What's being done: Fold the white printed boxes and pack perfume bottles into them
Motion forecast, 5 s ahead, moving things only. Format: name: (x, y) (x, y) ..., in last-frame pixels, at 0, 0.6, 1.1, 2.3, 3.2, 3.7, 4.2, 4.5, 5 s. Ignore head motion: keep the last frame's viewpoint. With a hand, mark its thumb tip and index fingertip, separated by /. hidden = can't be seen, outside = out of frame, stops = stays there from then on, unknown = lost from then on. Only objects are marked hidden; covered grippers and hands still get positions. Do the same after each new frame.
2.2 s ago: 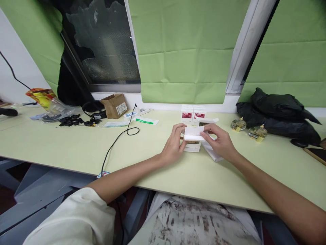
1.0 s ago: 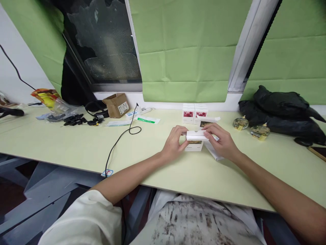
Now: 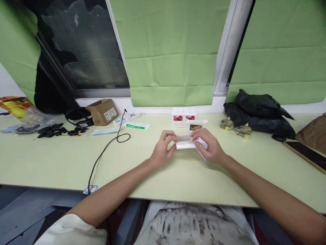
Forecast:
white box with gold picture: (185, 144) (176, 139) (164, 131) stops
white cardboard insert: (204, 154) (204, 154) (204, 154) (191, 150) (184, 138) (182, 136) (182, 136) (185, 140) (192, 132)
left hand: (174, 144)/(178, 143) (170, 135)/(170, 131) (158, 127)/(155, 122) (188, 156)/(181, 150) (182, 147)/(178, 136) (182, 146)/(178, 136) (181, 146)/(179, 135) (185, 150)/(183, 138) (186, 144)/(184, 134)
right hand: (196, 142)/(194, 142) (203, 131)/(200, 129) (200, 134)/(207, 138) (192, 142)/(197, 147) (186, 150)/(185, 137) (188, 146)/(186, 137) (193, 138)/(189, 144) (189, 143)/(188, 139) (196, 134)/(195, 129)

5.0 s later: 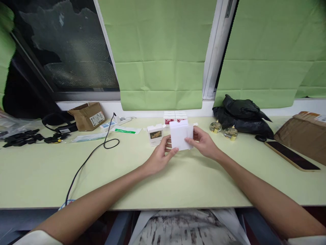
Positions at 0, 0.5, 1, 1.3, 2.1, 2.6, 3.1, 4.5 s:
white box with gold picture: (187, 132) (186, 133) (185, 139) (182, 144) (181, 146) (182, 147) stops
white cardboard insert: (181, 135) (208, 113) (195, 122) (187, 135) (182, 139) (180, 133) (180, 137) (181, 140)
left hand: (177, 148)/(175, 137) (188, 135)/(176, 121) (174, 142)/(178, 135) (171, 146)/(175, 138) (172, 148)/(176, 140) (175, 148)/(173, 133) (173, 148)/(177, 139) (176, 148)/(173, 137)
right hand: (187, 138)/(185, 133) (206, 119)/(211, 116) (198, 126)/(201, 120) (191, 138)/(190, 132) (188, 140)/(185, 135) (190, 135)/(188, 125) (187, 138)/(187, 130) (189, 138)/(188, 140)

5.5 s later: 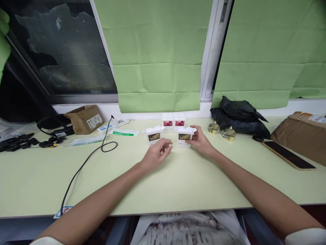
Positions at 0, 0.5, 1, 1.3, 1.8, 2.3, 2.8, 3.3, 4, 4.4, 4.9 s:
round glass perfume bottle: (213, 128) (213, 128) (213, 128) (213, 128) (213, 128) (212, 128) (211, 128) (210, 128) (211, 130) (205, 130) (193, 153)
left hand: (170, 148)/(171, 146) (172, 153)/(167, 158) (172, 153)/(166, 159) (172, 153)/(167, 159) (172, 154)/(167, 159) (173, 154)/(168, 159) (173, 154)/(168, 159) (172, 154)/(168, 159) (172, 154)/(168, 159) (172, 154)/(170, 157) (173, 156)/(170, 160)
right hand: (186, 141)/(190, 128) (182, 144)/(182, 135) (183, 144)/(185, 138) (183, 146)/(184, 138) (214, 126)/(219, 118) (212, 129)/(216, 122) (209, 129)/(210, 123) (215, 130)/(209, 124) (214, 128)/(210, 126) (208, 127)/(202, 125) (194, 151)/(189, 150)

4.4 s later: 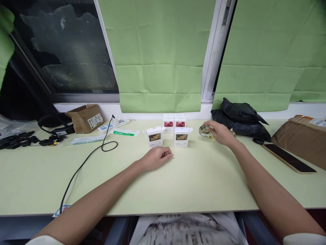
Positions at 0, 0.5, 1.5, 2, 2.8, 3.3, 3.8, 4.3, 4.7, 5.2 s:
round glass perfume bottle: (206, 131) (194, 154) (175, 151) (174, 151) (173, 150) stops
small gold spray nozzle: hidden hidden hidden hidden (182, 139) (181, 145) stops
left hand: (172, 155)/(170, 158) (174, 157)/(171, 161) (175, 155)/(169, 155) (174, 155)/(169, 155) (174, 152)/(171, 151) stops
right hand: (209, 129)/(203, 126) (195, 152)/(190, 152) (206, 130)/(205, 130) (209, 136)/(207, 137) (184, 141)/(182, 139) (183, 142)/(182, 142) (182, 144)/(181, 144) (182, 145)/(181, 145) (182, 146)/(181, 143) (182, 147)/(181, 142)

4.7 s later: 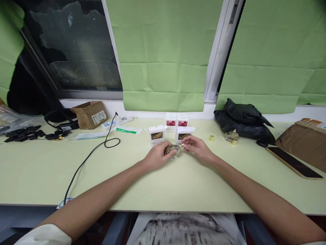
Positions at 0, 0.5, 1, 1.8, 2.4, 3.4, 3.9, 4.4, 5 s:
right hand: (184, 146)/(183, 142) (184, 147)/(183, 141) (184, 145)/(183, 145) (183, 147)/(183, 147) (183, 149)/(183, 148) stops

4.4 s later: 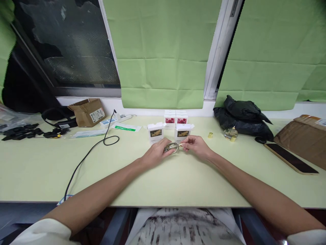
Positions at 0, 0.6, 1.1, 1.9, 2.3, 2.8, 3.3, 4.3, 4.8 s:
right hand: (182, 145)/(183, 145) (181, 146)/(184, 146) (181, 145)/(184, 145) (182, 145)/(184, 145) (181, 145)/(184, 145) (182, 145)/(182, 143) (181, 145)/(183, 145) (182, 142)/(182, 140) (182, 143)/(182, 138)

